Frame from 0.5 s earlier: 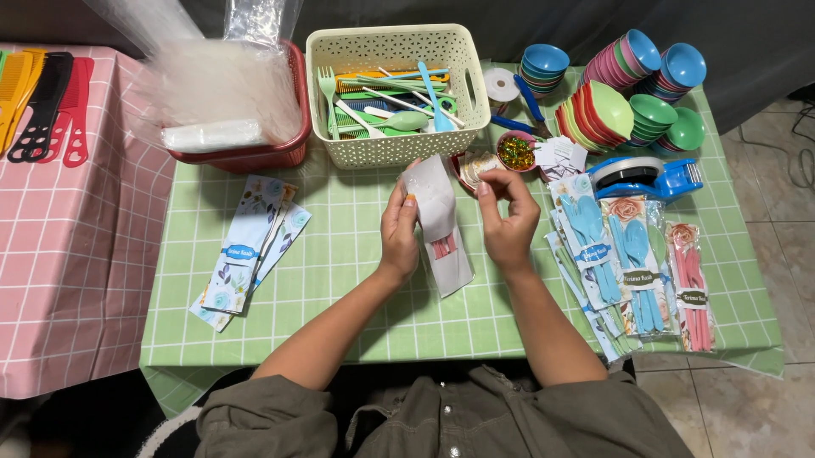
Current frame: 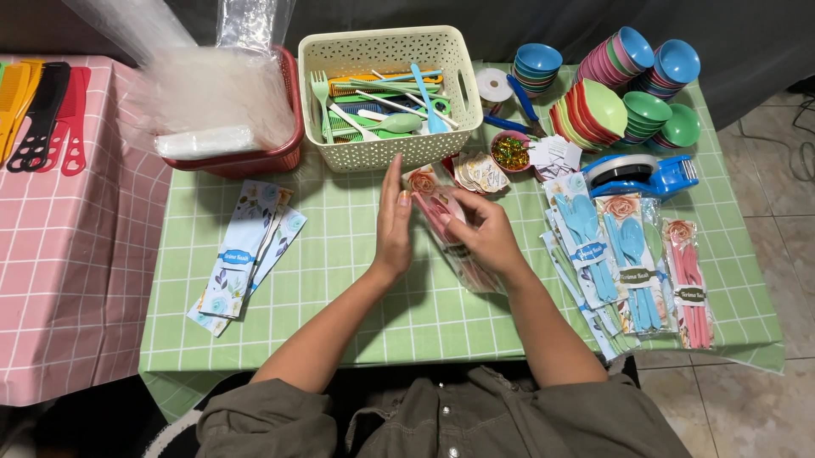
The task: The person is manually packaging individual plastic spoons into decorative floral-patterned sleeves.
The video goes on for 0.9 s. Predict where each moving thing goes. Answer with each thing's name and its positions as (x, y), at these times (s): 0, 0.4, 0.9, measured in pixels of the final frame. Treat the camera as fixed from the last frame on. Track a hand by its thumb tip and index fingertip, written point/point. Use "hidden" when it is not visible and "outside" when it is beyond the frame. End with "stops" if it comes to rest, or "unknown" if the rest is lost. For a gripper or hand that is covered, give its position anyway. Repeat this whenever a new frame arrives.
floral packet of pink plastic cutlery: (453, 229) (445, 230) (540, 237)
left hand: (403, 196)/(397, 156) (411, 190)/(409, 169) (444, 205)/(440, 173)
right hand: (435, 224)/(437, 197) (446, 224)/(466, 177) (548, 287)/(545, 234)

